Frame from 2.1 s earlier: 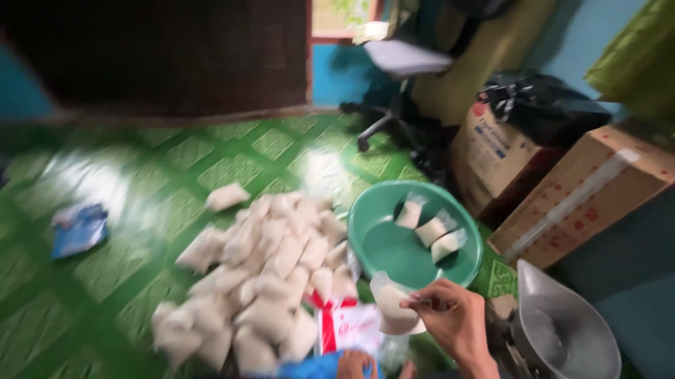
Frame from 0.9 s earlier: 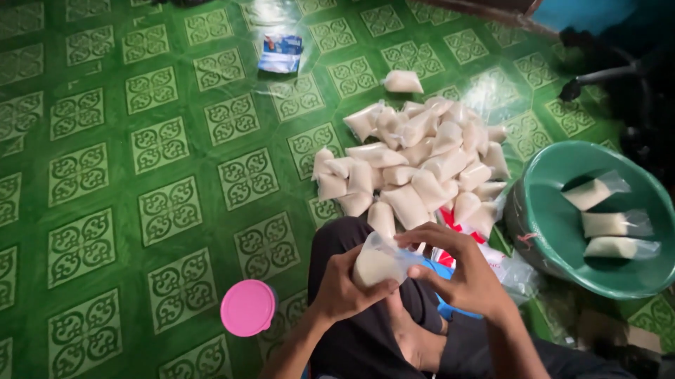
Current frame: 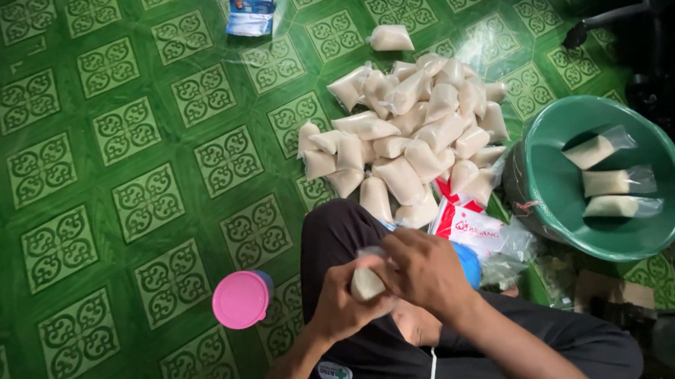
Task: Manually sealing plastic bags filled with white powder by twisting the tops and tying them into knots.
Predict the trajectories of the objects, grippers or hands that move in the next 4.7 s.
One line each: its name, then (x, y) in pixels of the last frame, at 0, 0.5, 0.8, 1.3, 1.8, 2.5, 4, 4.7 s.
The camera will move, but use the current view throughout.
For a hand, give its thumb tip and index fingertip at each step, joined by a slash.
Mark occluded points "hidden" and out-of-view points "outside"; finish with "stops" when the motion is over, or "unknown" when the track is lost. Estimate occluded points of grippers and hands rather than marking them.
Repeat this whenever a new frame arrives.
clear plastic bag of white powder: (367, 281) (387, 321) (394, 310) (405, 266) (408, 259) (388, 271) (409, 327) (452, 295)
left hand: (392, 300)/(388, 276) (401, 336)/(399, 309) (407, 332)/(400, 297) (425, 281)/(412, 266) (413, 305)/(397, 224) (407, 299)/(398, 277) (420, 351)/(411, 321) (463, 317)/(478, 285)
right hand: (371, 263)/(389, 254) (387, 280)/(413, 281) (399, 275)/(423, 272) (448, 271)/(417, 252) (383, 356)/(374, 326) (437, 288)/(417, 252) (419, 290)/(451, 287) (469, 295)/(486, 305)

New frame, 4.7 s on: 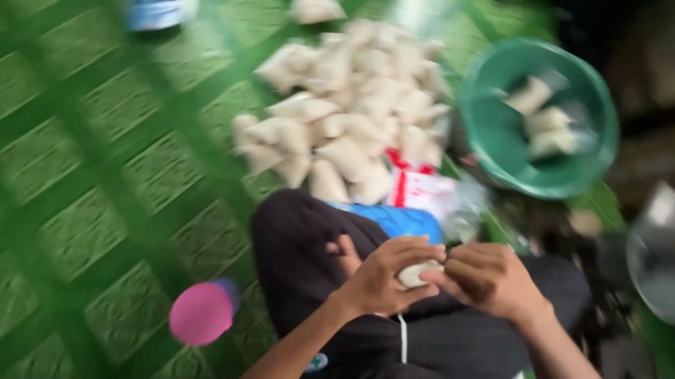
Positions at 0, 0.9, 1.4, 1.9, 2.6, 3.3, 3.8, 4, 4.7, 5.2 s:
clear plastic bag of white powder: (418, 274) (620, 324) (616, 320) (595, 327) (576, 320) (538, 317) (543, 325) (544, 326) (564, 335) (559, 306)
left hand: (432, 292)/(441, 258) (614, 314)/(616, 314) (612, 307)/(615, 309) (555, 315)/(563, 306) (529, 305)/(531, 299) (537, 297)/(531, 302) (537, 298)/(529, 305) (538, 301)/(528, 306) (552, 314)/(546, 317) (543, 303)/(534, 312)
right hand: (433, 271)/(450, 278) (669, 329)/(638, 328) (631, 336)/(637, 335) (626, 335)/(631, 336) (618, 339)/(627, 339) (553, 324)/(559, 310) (569, 334)/(567, 331) (564, 343)/(567, 337) (582, 352)/(575, 349) (578, 346)/(574, 347)

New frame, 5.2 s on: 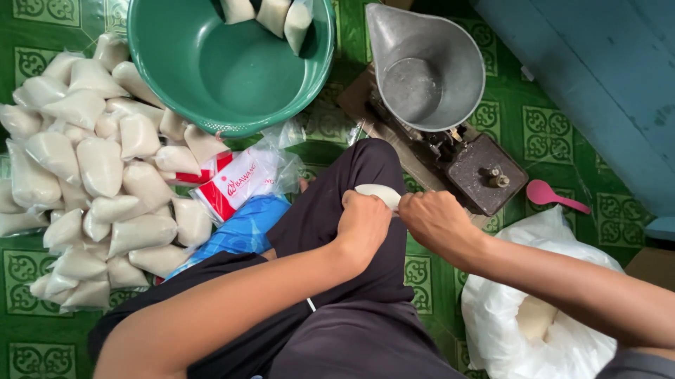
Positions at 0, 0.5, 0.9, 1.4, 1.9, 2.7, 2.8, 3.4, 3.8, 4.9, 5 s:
clear plastic bag of white powder: (380, 197) (386, 216) (387, 222) (383, 231) (387, 197) outside outside (420, 234) (412, 231) (476, 258) (450, 288)
left hand: (369, 209)/(369, 225) (377, 222)/(380, 236) (383, 220)/(392, 239) (387, 244)/(397, 260) (394, 205)/(384, 220) (546, 341)/(525, 348) (514, 371)/(518, 368) (402, 235)/(379, 249) (402, 224)/(392, 239) (436, 240)/(417, 237) (429, 246)/(405, 241)
right hand: (416, 211)/(414, 214) (399, 212)/(407, 230) (400, 218)/(404, 239) (400, 241)/(397, 255) (398, 220)/(390, 226) outside outside/(449, 350) (457, 202)/(457, 215) (428, 230)/(442, 232) (418, 201)/(414, 205) (416, 210)/(413, 208)

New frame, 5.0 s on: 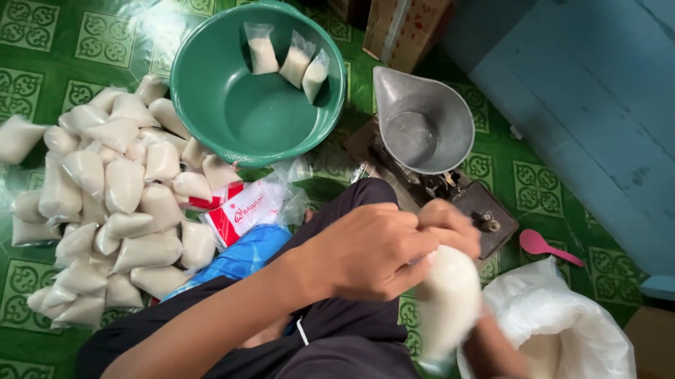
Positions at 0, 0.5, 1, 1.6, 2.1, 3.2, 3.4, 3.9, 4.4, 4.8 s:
clear plastic bag of white powder: (448, 300) (399, 219) (395, 230) (387, 234) (388, 232) (387, 225) (383, 225) (384, 226) (388, 223) (390, 225)
left hand: (429, 255)/(410, 253) (392, 217)/(384, 230) (392, 224)/(398, 231) (388, 227)/(379, 218) (392, 233)/(387, 222) (387, 224)/(384, 221) (384, 222)/(386, 213) (380, 218)/(371, 221) (395, 234)/(378, 228) (388, 225)/(389, 237)
right hand: (420, 234)/(417, 233) (411, 217)/(421, 232) (415, 217)/(405, 230) (396, 236)/(391, 225) (394, 232)/(392, 225) (392, 228)/(394, 231) (387, 228)/(390, 230) (398, 223)/(401, 231) stops

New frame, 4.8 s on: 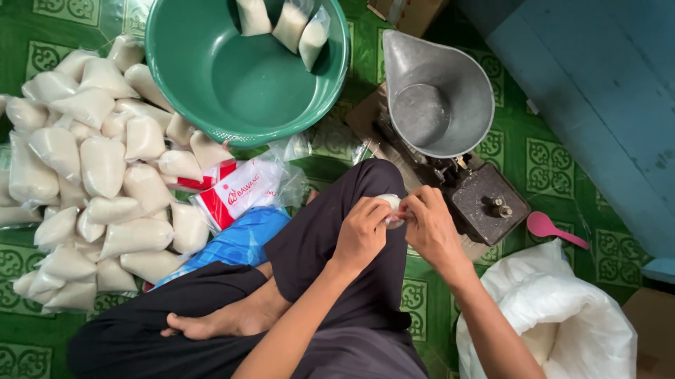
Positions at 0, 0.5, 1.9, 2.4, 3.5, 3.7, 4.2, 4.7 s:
clear plastic bag of white powder: (390, 210) (394, 211) (393, 211) (390, 210) (391, 203) (390, 205) (384, 212) (356, 257)
left hand: (388, 210)/(389, 223) (387, 215)/(389, 233) (398, 210)/(389, 197) (388, 209)/(384, 188) (385, 209)/(383, 211) (378, 209)/(378, 204) (367, 200)/(367, 198) (287, 321)/(292, 318)
right hand: (401, 205)/(403, 212) (412, 208)/(413, 219) (395, 211)/(392, 207) (400, 207)/(394, 212) (394, 211)/(397, 216) (398, 209)/(399, 215) (367, 229)/(392, 195) (376, 238)/(320, 236)

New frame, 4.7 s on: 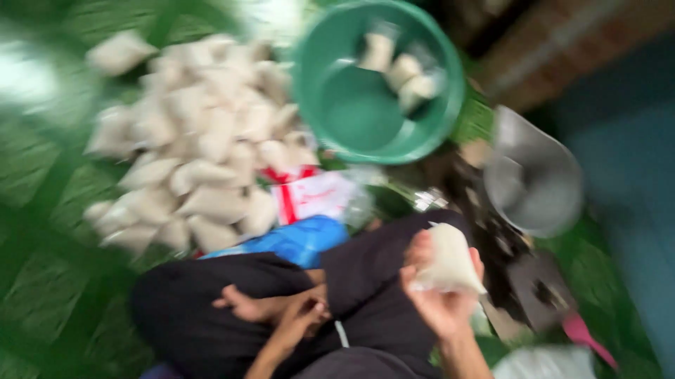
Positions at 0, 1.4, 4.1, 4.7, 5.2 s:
clear plastic bag of white powder: (378, 49) (378, 49) (355, 88) (366, 221) (369, 265)
left hand: (321, 305)/(325, 305) (334, 286)/(336, 287) outside (406, 327)/(390, 232) outside/(402, 337)
right hand: (475, 252)/(423, 231) (317, 247)/(314, 243) (375, 55)/(380, 59) (399, 270)/(431, 272) outside/(431, 369)

